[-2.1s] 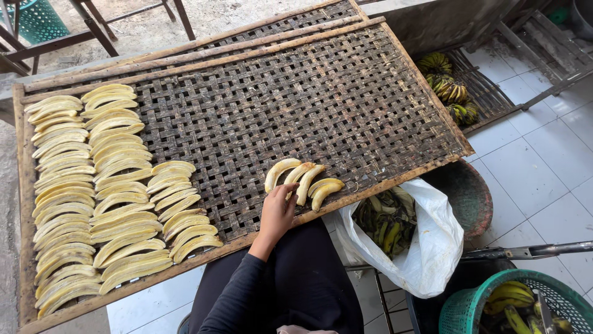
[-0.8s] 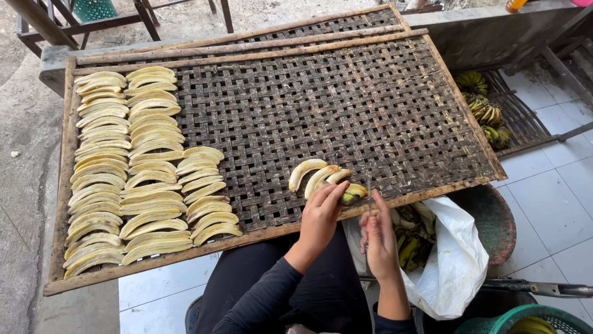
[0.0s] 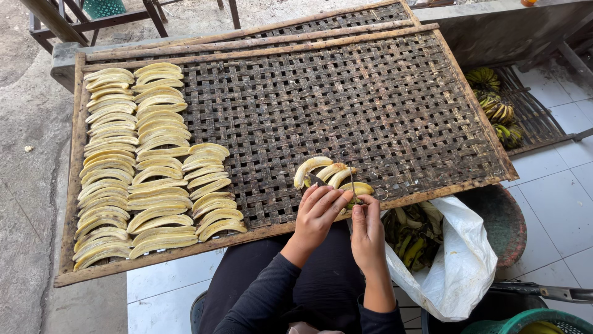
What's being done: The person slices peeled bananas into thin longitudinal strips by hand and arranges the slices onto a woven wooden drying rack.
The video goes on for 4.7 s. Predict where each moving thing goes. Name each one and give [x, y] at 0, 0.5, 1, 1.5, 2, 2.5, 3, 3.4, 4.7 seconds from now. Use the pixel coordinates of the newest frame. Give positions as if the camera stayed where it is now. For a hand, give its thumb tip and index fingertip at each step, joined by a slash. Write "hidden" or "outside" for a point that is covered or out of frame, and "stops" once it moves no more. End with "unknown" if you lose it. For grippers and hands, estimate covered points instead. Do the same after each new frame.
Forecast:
kitchen knife: [355, 197] [362, 222] [414, 237] [400, 234] [375, 230] [467, 231] [394, 232] [399, 233] hidden
small banana: [332, 191] [336, 202] [324, 186] [338, 198] [348, 205] [348, 211] [363, 223] [361, 226] [362, 218]
left hand: [338, 206]/[348, 191] [339, 212]/[346, 198] [316, 186]/[318, 168] [339, 195]/[336, 178] [346, 203]/[348, 190] [345, 205]/[352, 194] [371, 231]/[365, 201] [371, 237]/[367, 202] [357, 214]/[365, 199]
right hand: [358, 207]/[354, 200] [373, 206]/[352, 209] [428, 221]/[404, 224] [382, 232]/[390, 217] [362, 226]/[365, 220] [444, 234]/[450, 229] [374, 223]/[372, 220] [379, 223]/[375, 222] [419, 225]/[419, 224]

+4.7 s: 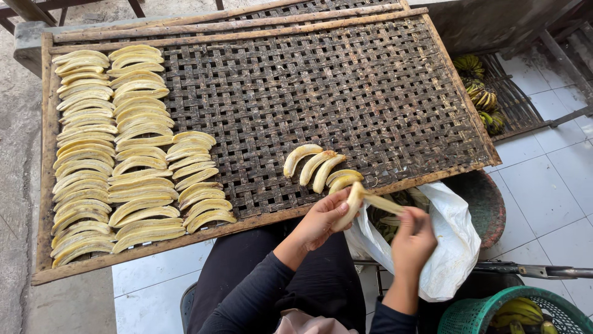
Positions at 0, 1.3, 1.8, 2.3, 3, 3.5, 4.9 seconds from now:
kitchen knife: hidden [438, 215] [347, 223] [445, 235] [321, 221] [322, 225] [353, 208]
small banana: [350, 206] [352, 198] [314, 189] [301, 181] [306, 188] [309, 190] [337, 208]
left hand: [345, 202]/[353, 187] [346, 207]/[351, 186] [299, 165]/[309, 157] [285, 158]/[297, 150] [287, 163]/[304, 156] [294, 163]/[308, 159] [344, 198]/[349, 193]
right hand: [406, 212]/[405, 211] [421, 222]/[432, 214] [350, 220]/[352, 191] [430, 232]/[469, 227] [328, 233]/[324, 203] [326, 236]/[324, 207] [349, 218]/[363, 191]

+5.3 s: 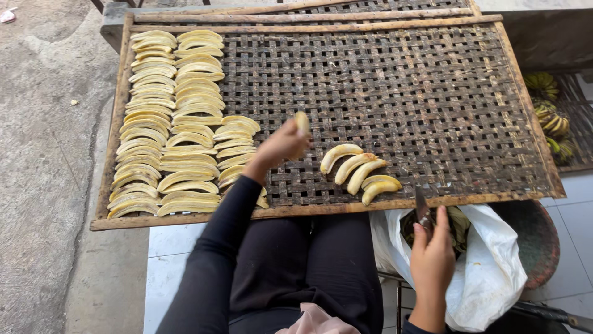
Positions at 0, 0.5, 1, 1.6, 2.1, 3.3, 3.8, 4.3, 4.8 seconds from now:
kitchen knife: [423, 212] [427, 207] [414, 201] [413, 203] [414, 204] outside outside [449, 217] [418, 221]
small banana: [301, 125] [248, 105] [249, 87] [245, 94] stops
small banana: hidden hidden hidden hidden hidden outside outside [418, 211] [422, 217]
left hand: [306, 139]/[307, 128] [245, 112]/[250, 98] [248, 96]/[247, 88] [240, 86]/[241, 84] [235, 96]/[238, 94] [322, 111]/[325, 99] [379, 178]/[381, 155] [411, 221]/[419, 196] [411, 228]/[420, 204]
right hand: [417, 226]/[443, 208] [421, 221]/[448, 208] [408, 213]/[433, 199] [408, 216]/[432, 204] [410, 216]/[431, 204] outside outside [427, 223]/[446, 205] [422, 238]/[440, 215]

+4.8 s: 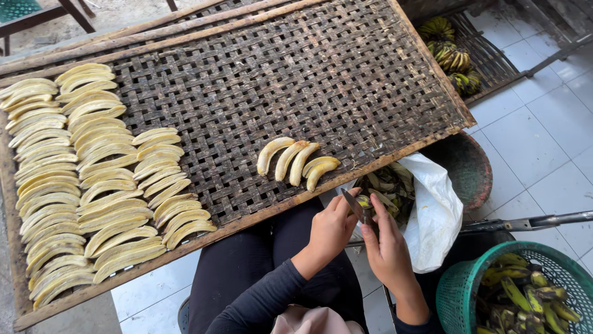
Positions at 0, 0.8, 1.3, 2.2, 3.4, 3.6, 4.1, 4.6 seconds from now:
kitchen knife: [358, 210] [385, 224] [404, 223] [435, 199] [402, 216] [412, 215] [425, 218] [422, 216]
small banana: [362, 202] [358, 219] [329, 177] [378, 229] [369, 208] [369, 210] [371, 215] [351, 198]
left hand: [356, 215]/[357, 190] [353, 218]/[365, 204] [333, 181]/[321, 160] [377, 237]/[386, 223] [369, 207]/[359, 179] [362, 203]/[366, 183] [369, 210]/[368, 190] [348, 192]/[349, 178]
right hand: [365, 225]/[375, 198] [399, 211]/[377, 215] [417, 206]/[404, 203] [427, 204]/[428, 204] [387, 210]/[381, 212] [396, 210]/[389, 211] [405, 210]/[409, 204] [400, 210]/[400, 209]

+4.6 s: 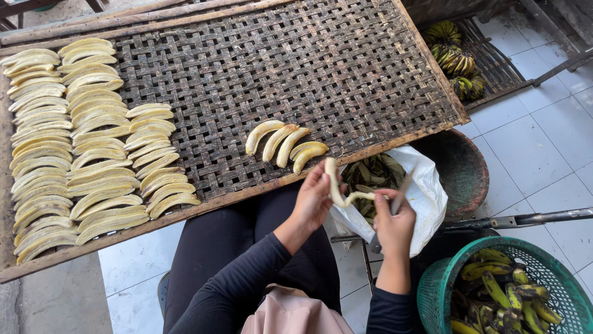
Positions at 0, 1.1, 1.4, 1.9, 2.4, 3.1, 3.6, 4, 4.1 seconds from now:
kitchen knife: [398, 202] [374, 198] [399, 205] [397, 210] [397, 196] [365, 225] [308, 215] [311, 214] [314, 218]
small banana: [333, 183] [350, 199] [345, 201] [323, 191] [306, 183] [305, 187] [298, 185] [301, 191] [304, 193]
left hand: [329, 176]/[333, 163] [349, 192]/[353, 178] [341, 187]/[347, 174] [314, 171]/[323, 162] [295, 163]/[306, 155] [288, 163]/[299, 160] [279, 163]/[291, 155] [281, 164]/[296, 159] [285, 166]/[301, 162]
right hand: [378, 196]/[379, 195] [355, 201]/[359, 201] [373, 201]/[375, 199] [384, 199]/[386, 199] [394, 208]/[402, 202] [365, 210]/[372, 186] [315, 230]/[314, 202] [317, 226]/[314, 199] [319, 224]/[316, 198]

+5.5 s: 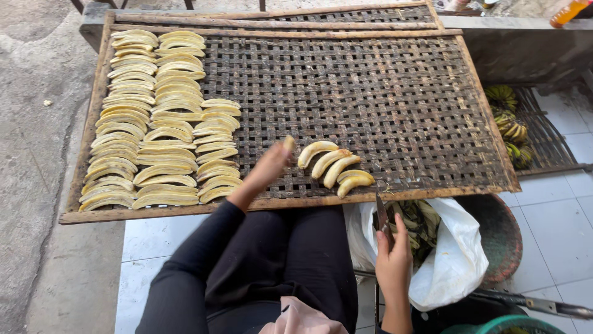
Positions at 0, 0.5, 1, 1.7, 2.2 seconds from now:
kitchen knife: [384, 221] [383, 216] [384, 205] [390, 192] [375, 155]
small banana: [288, 147] [227, 89] [227, 81] [228, 86] [213, 75]
left hand: [290, 149]/[293, 155] [226, 92]/[228, 82] [231, 81]/[227, 74] [225, 78]/[216, 72] [205, 112]/[198, 99]
right hand: [379, 233]/[398, 215] [378, 225]/[395, 211] [379, 209]/[400, 199] [386, 204]/[402, 196] [378, 174]/[384, 150]

